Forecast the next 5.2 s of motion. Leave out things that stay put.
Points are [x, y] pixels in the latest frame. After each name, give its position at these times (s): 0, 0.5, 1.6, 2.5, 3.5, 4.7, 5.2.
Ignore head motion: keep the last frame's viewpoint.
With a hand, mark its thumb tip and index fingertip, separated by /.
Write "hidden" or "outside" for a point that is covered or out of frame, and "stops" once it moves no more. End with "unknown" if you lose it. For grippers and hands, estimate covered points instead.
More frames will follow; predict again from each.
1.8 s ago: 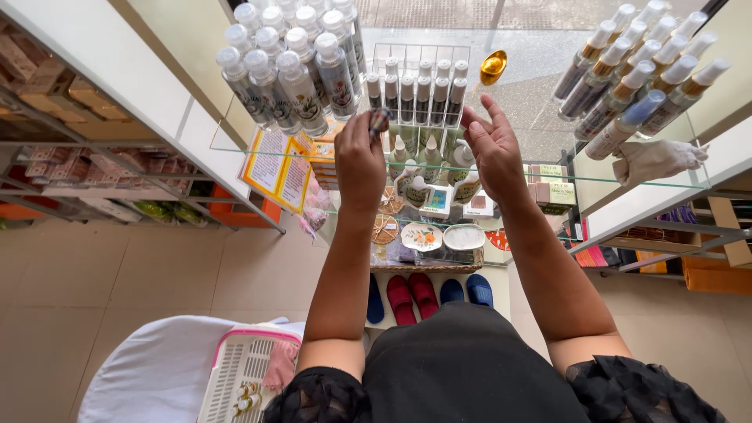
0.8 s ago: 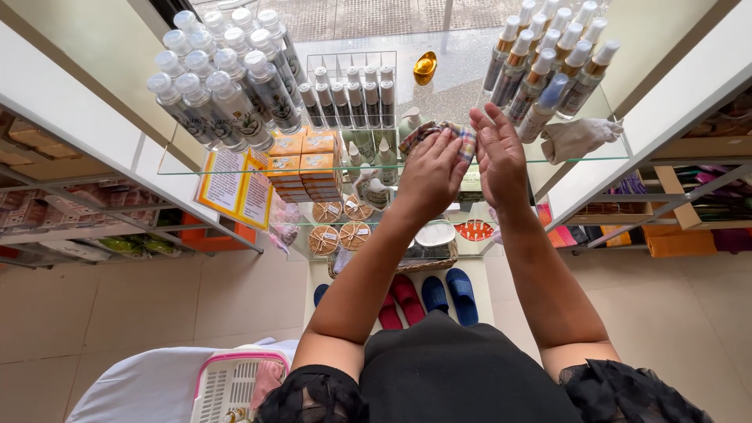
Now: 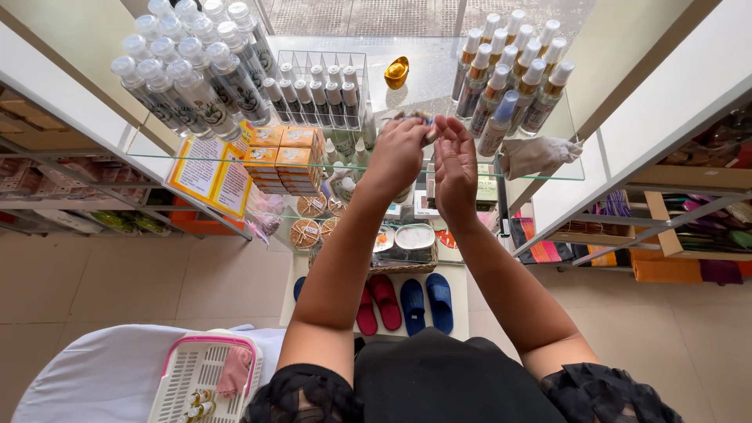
plaid cleaning cloth: [414, 126] [377, 134] [386, 111] [400, 154] [435, 145] [420, 173] [409, 163]
gold ingot ornament: [397, 73] [397, 73] [417, 146] [429, 156] [475, 182] [432, 176] [424, 177]
left hand: [422, 143]/[428, 131] [378, 150]/[383, 134] [400, 138]/[398, 112] [395, 169]/[410, 161] [433, 163]/[451, 151] [400, 196]/[429, 175] [386, 182]/[410, 161]
right hand: [446, 141]/[451, 114] [396, 103]/[402, 69] [398, 160]/[412, 134] [416, 176]/[438, 142] [459, 199]/[499, 162] [405, 196]/[436, 153] [407, 199]/[435, 151]

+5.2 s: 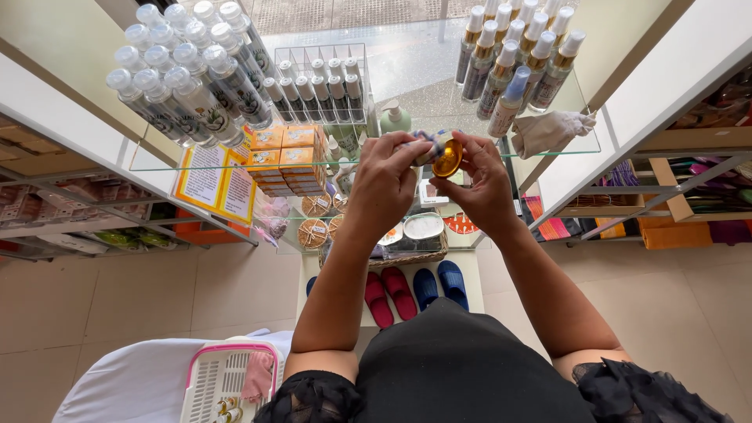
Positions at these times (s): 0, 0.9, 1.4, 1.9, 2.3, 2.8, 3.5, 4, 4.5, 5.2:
plaid cleaning cloth: [431, 145] [395, 109] [397, 83] [411, 79] [407, 97] [396, 115] [385, 116] stops
gold ingot ornament: [448, 157] [438, 119] [439, 117] [452, 109] stops
clear rack of small bottles: [317, 89] [317, 89] [317, 89] [317, 89] [317, 89] [317, 89] [317, 89] [317, 89] [315, 98] [320, 117]
left hand: [409, 166]/[432, 143] [417, 134]/[415, 117] [413, 106]/[415, 87] [417, 98]/[428, 86] [418, 119]/[428, 107] [409, 133]/[409, 125] [304, 123]/[306, 115] [288, 130]/[269, 105] [287, 145]/[267, 116] [284, 154]/[276, 126]
right hand: [429, 182]/[454, 132] [423, 140]/[444, 96] [432, 140]/[444, 100] [423, 153]/[420, 117] [419, 147]/[417, 109] [432, 144]/[431, 106] [390, 110]/[388, 80] [375, 101]/[379, 80] [376, 116]/[378, 91] [376, 130]/[374, 105]

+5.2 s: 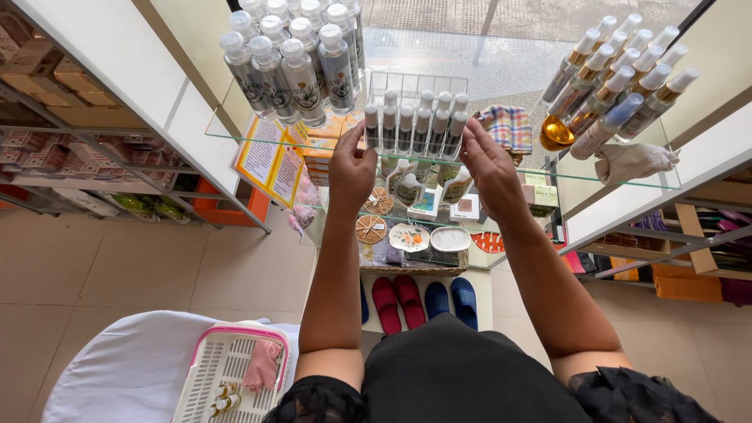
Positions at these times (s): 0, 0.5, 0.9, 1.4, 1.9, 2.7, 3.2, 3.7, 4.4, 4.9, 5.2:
clear rack of small bottles: [416, 120] [415, 131] [416, 135] [417, 151] [403, 223] [298, 338] [225, 407] outside outside outside outside
left hand: [370, 150]/[365, 121] [372, 147]/[364, 133] [366, 152]/[363, 140] [363, 174]/[361, 160] [358, 268]/[351, 250] [250, 414]/[233, 396] outside outside outside outside outside
right hand: [471, 143]/[468, 117] [461, 148]/[466, 129] [463, 155]/[467, 137] [465, 176]/[470, 155] [458, 249]/[460, 226] [331, 371]/[330, 346] outside/[234, 414] [218, 422]/[214, 422] [214, 409]/[238, 412] outside/[236, 414] outside

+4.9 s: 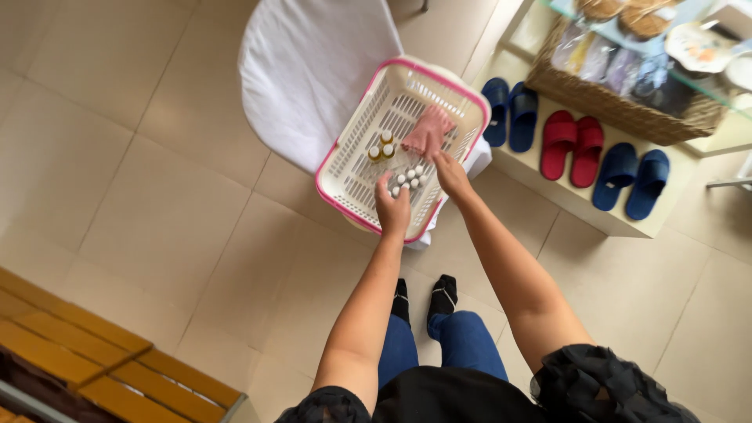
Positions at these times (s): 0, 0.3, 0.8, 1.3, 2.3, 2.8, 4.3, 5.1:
left hand: [405, 188]/[392, 173] [496, 186]/[489, 180] outside outside unknown
right hand: [434, 152]/[437, 154] [499, 182]/[505, 161] outside outside unknown

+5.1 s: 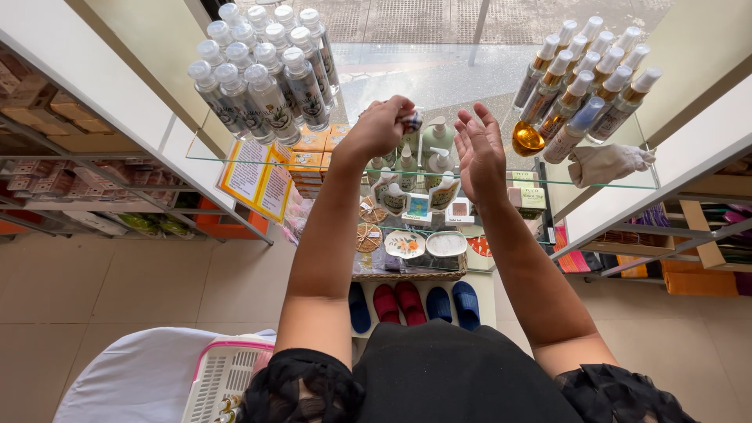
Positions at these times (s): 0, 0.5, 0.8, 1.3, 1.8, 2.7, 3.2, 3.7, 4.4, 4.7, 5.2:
plaid cleaning cloth: [407, 121] [365, 145] [414, 151] [355, 120] [371, 86] [376, 27] [426, 26] [436, 49] [480, 46] [477, 70] [473, 121]
left hand: [402, 126]/[409, 112] [375, 158]/[381, 139] [429, 166]/[440, 152] [393, 135]/[389, 99] [410, 111]/[395, 91] [405, 51]/[400, 25] [445, 54]/[450, 37] [453, 76]/[454, 66] [491, 70]/[498, 60] [479, 95]/[490, 87] [468, 151]/[480, 140]
right hand: [473, 121]/[480, 103] [479, 118]/[484, 101] [478, 118]/[482, 102] [482, 114]/[482, 98] [493, 92]/[480, 83] [509, 108]/[486, 97] [507, 112]/[484, 96] [467, 135]/[471, 106] [474, 142]/[488, 102] [481, 147]/[496, 106] [495, 169]/[496, 135]

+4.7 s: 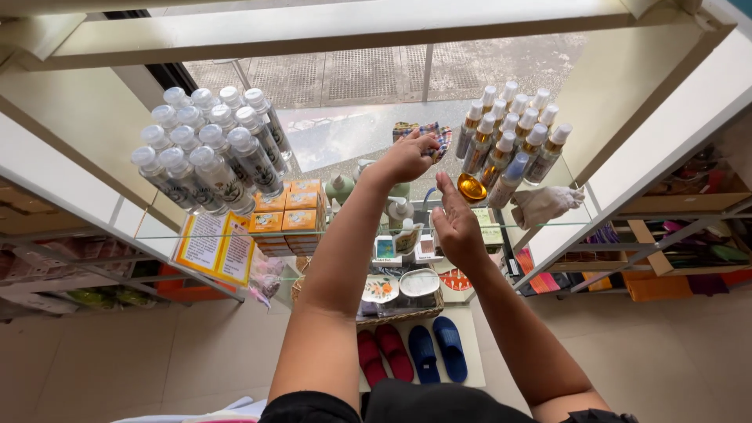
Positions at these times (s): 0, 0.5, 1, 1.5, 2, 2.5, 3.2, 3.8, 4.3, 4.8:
plaid cleaning cloth: [423, 139] [424, 187] [433, 208] [434, 208] [451, 223] [446, 219] [413, 224] [413, 224] [430, 224] [449, 223]
gold ingot ornament: [471, 189] [471, 189] [471, 189] [471, 189] [471, 189] [471, 189] [470, 202] [486, 212] [500, 218] [499, 214]
left hand: [429, 159]/[438, 149] [426, 214]/[435, 202] [455, 231]/[448, 211] [457, 231]/[451, 213] [459, 238]/[461, 230] [470, 218]/[462, 202] [469, 216]/[469, 189] [481, 220]/[491, 195] [465, 237]/[451, 212] [479, 238]/[487, 231]
right hand: [436, 212]/[442, 173] [450, 233]/[445, 202] [497, 229]/[497, 206] [488, 239]/[485, 220] [497, 242]/[494, 220] [509, 244]/[508, 214] [491, 244]/[505, 212] [485, 238]/[504, 213] [491, 239]/[514, 215] [489, 236]/[512, 213]

